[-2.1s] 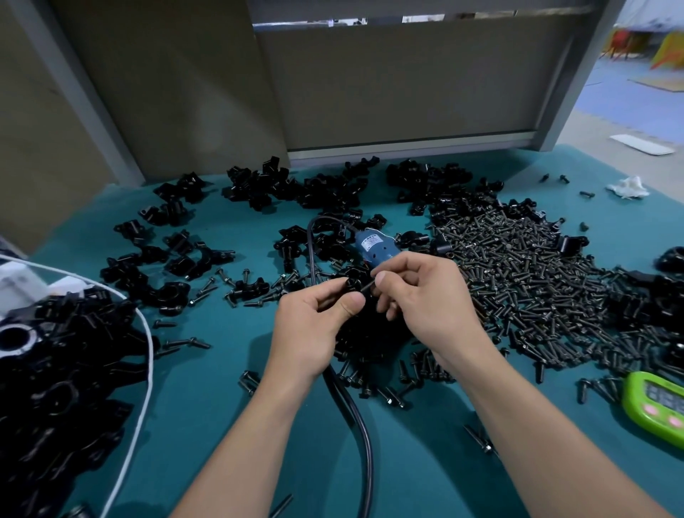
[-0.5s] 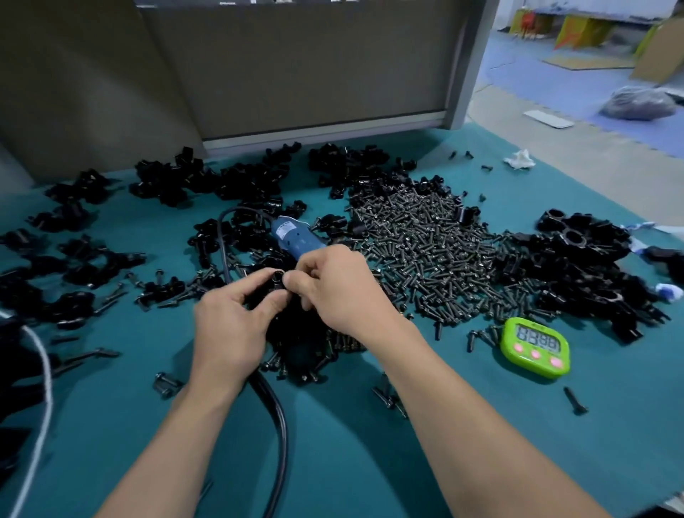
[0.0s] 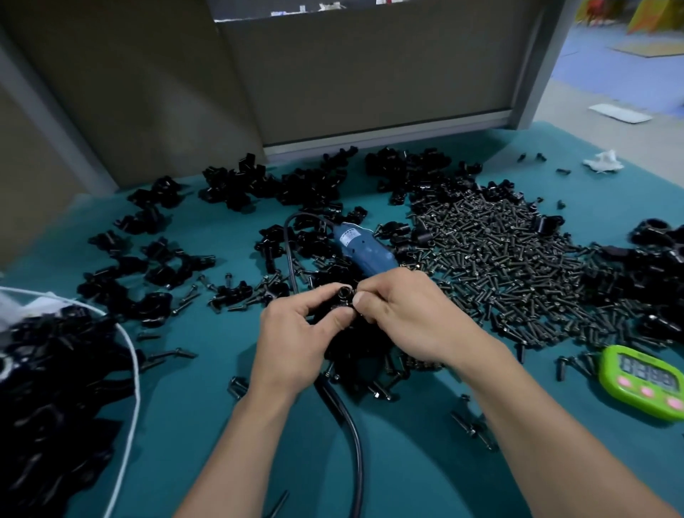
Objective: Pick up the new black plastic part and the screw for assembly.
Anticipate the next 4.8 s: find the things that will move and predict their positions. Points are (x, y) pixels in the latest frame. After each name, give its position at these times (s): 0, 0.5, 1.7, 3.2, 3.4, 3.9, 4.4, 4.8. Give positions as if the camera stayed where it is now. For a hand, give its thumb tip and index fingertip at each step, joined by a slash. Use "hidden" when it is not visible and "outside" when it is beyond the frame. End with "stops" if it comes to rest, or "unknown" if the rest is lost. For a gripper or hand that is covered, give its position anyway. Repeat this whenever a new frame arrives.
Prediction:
black plastic clamp assembly: (341, 298) (330, 304) (334, 303) (274, 289) (284, 293) (291, 294) (316, 305) (318, 309)
dark metal screw: hidden hidden hidden hidden hidden (349, 285) (340, 298) (332, 297)
left hand: (350, 309)/(348, 285) (349, 309)/(350, 284) (345, 314)/(338, 288) (299, 289)/(290, 285) (311, 297)/(297, 285) (313, 300)/(305, 281) (339, 321)/(337, 282) (344, 332)/(344, 281)
right hand: (356, 297)/(376, 321) (348, 278)/(369, 318) (349, 287)/(365, 324) (381, 350)/(349, 354) (354, 317)/(334, 322) (353, 293)/(345, 284) (351, 297)/(342, 294) (336, 296)/(352, 322)

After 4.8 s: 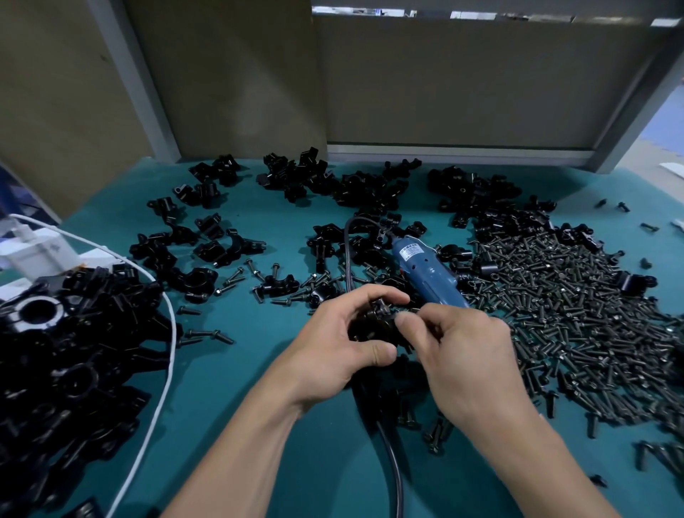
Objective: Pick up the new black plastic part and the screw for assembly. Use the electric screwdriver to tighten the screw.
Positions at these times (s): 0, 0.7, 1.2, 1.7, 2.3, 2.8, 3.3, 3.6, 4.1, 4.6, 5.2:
blue electric screwdriver: (441, 293) (441, 293) (441, 293) (441, 293) (441, 293) (425, 272) (474, 255) (482, 202) (492, 190) (480, 203) (481, 203)
black plastic clamp assembly: (374, 324) (370, 327) (370, 327) (376, 321) (375, 319) (354, 297) (318, 282) (319, 286) (338, 296) (341, 305) (336, 303)
dark metal screw: (392, 314) (388, 327) (392, 320) hidden hidden hidden hidden hidden hidden hidden hidden
left hand: (397, 355)/(410, 300) (381, 357)/(406, 307) (381, 353)/(403, 303) (386, 345)/(406, 296) (390, 342)/(403, 291) (381, 316)/(375, 286) (343, 291)/(338, 276) (341, 297)/(335, 277) (354, 314)/(351, 287) (361, 324)/(356, 298) (354, 318)/(351, 296)
right hand: (398, 314)/(409, 346) (396, 330)/(409, 357) (399, 323)/(404, 348) (404, 317)/(406, 332) (400, 319)/(400, 335) (422, 289)/(443, 264) (456, 230)/(457, 241) (456, 185)/(471, 189) (452, 189)/(472, 183) (441, 202)/(458, 201) (438, 201)/(455, 198)

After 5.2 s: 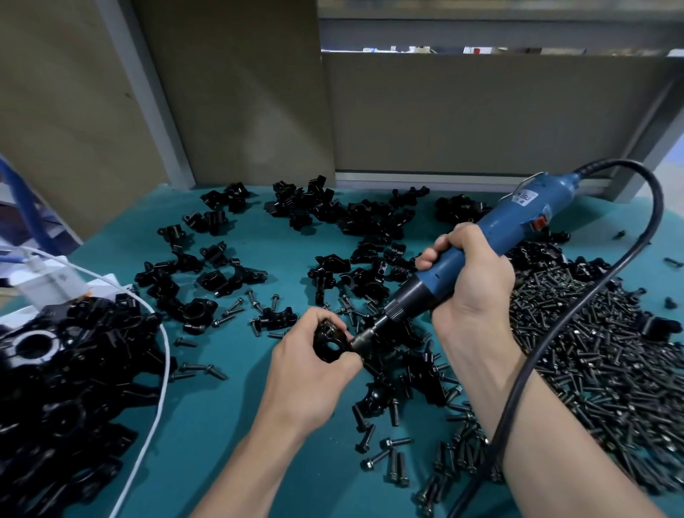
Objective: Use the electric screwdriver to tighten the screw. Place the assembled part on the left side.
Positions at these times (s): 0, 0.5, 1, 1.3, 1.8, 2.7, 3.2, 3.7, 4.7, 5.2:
blue electric screwdriver: (472, 253) (470, 256) (467, 243) (470, 251) (476, 255) (460, 260) (459, 261) (456, 262) (501, 261) (458, 297)
black plastic clamp assembly: (331, 341) (329, 340) (328, 345) (329, 341) (331, 344) (330, 345) (329, 345) (328, 344) (300, 319) (203, 315)
left hand: (349, 357)/(346, 335) (347, 357)/(344, 334) (354, 366)/(357, 338) (355, 368)/(356, 329) (348, 370)/(344, 353) (347, 369)/(338, 358) (348, 370)/(336, 358) (347, 368)/(337, 357) (310, 319)/(315, 313) (231, 296)/(222, 296)
right hand: (438, 239)/(455, 236) (436, 241)/(453, 239) (430, 237)/(440, 221) (443, 245)/(449, 228) (449, 236)/(462, 229) (433, 241)/(451, 241) (429, 242)/(448, 239) (428, 245)/(445, 242) (480, 249)/(486, 242) (455, 309)/(499, 297)

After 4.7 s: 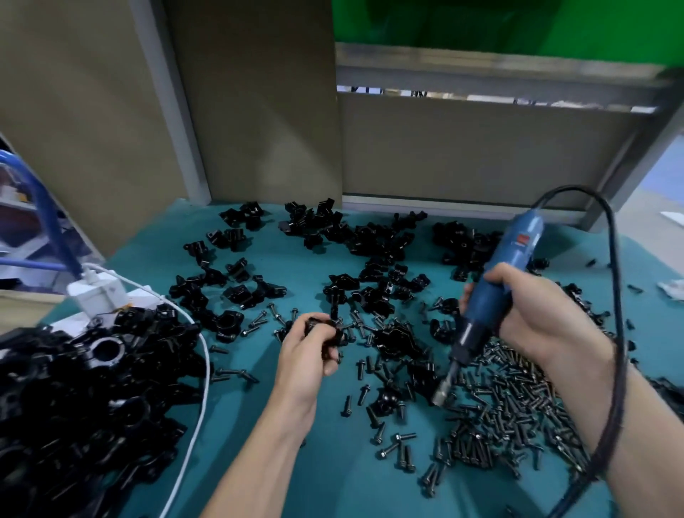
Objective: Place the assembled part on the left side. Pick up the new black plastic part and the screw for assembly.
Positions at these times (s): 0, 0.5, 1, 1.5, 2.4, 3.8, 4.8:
blue electric screwdriver: (492, 294) (465, 316) hidden hidden hidden (490, 353) (490, 353)
black plastic clamp assembly: (323, 332) (262, 329) (36, 364) (58, 343) hidden hidden hidden
black plastic clamp half: hidden hidden hidden hidden (201, 295) (372, 330) (339, 360)
left hand: (331, 332)/(335, 327) (285, 315)/(278, 315) (48, 340)/(31, 345) (71, 373)/outside (181, 332)/(155, 287) (360, 338)/(372, 310) (336, 361)/(358, 349)
right hand: (474, 278)/(479, 272) (452, 327)/(488, 318) (106, 343)/(37, 346) (91, 354)/(63, 311) (214, 297)/(190, 295) (364, 348)/(366, 336) (410, 342)/(399, 310)

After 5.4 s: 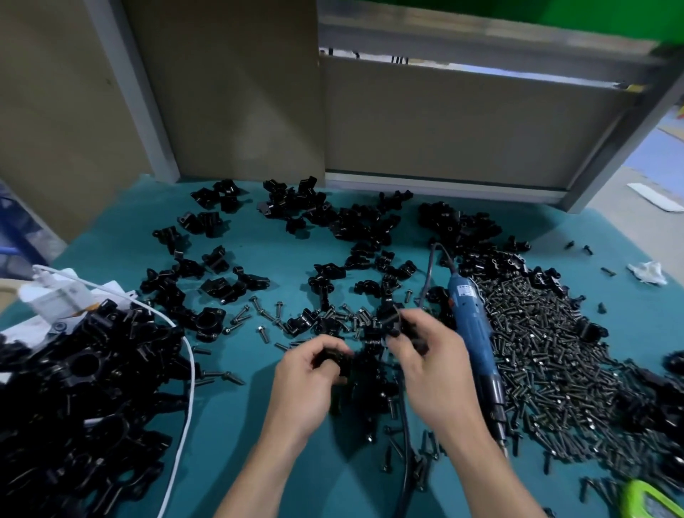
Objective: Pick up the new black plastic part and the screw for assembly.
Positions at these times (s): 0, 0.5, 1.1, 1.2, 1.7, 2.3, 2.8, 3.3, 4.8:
black plastic clamp half: (332, 361) (317, 355) (326, 357) (325, 359) (327, 358) (324, 360) (332, 369) (330, 372) (335, 359)
black plastic clamp half: (390, 318) (351, 291) stops
black plastic clamp half with socket: hidden hidden (354, 349) (355, 348) (356, 359) (331, 349) (350, 356) (349, 357) (347, 348)
left hand: (332, 366)/(352, 349) (322, 363)/(340, 347) (333, 373)/(352, 356) (336, 378)/(358, 360) (333, 367)/(352, 355) (325, 363)/(329, 337) (328, 383)/(345, 354) (326, 382)/(349, 336) (340, 347)/(342, 331)
right hand: (390, 334)/(381, 321) (390, 322)/(376, 301) (361, 338)/(365, 331) (363, 338)/(362, 333) (366, 381)/(339, 342) (352, 405)/(354, 391) (354, 374)/(349, 347) (352, 371)/(349, 337) (350, 359)/(341, 338)

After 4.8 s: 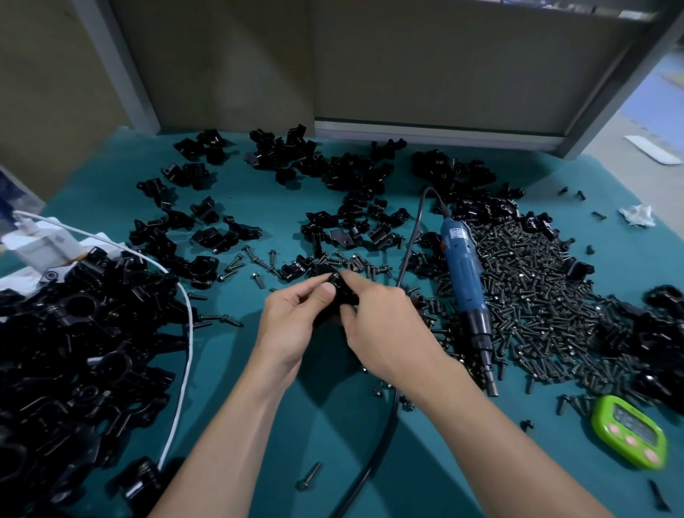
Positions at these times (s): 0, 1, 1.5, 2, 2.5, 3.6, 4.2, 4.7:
black plastic clamp half: (329, 299) (340, 297) (340, 297) (344, 291) (346, 304) (340, 307) stops
black plastic clamp half with socket: (341, 288) (348, 292) (352, 288) (356, 282) (363, 296) (356, 297) stops
left hand: (333, 288)/(336, 273) (348, 292)/(341, 272) (356, 298)/(352, 274) (358, 294)/(348, 266) (366, 310)/(364, 282) (356, 308)/(363, 285) stops
right hand: (344, 298)/(334, 279) (449, 336)/(434, 339) (372, 295)/(373, 296) (373, 292)/(373, 288) (373, 285)/(381, 313) (369, 291)/(375, 321) (370, 297)/(373, 317) (366, 298)/(372, 316)

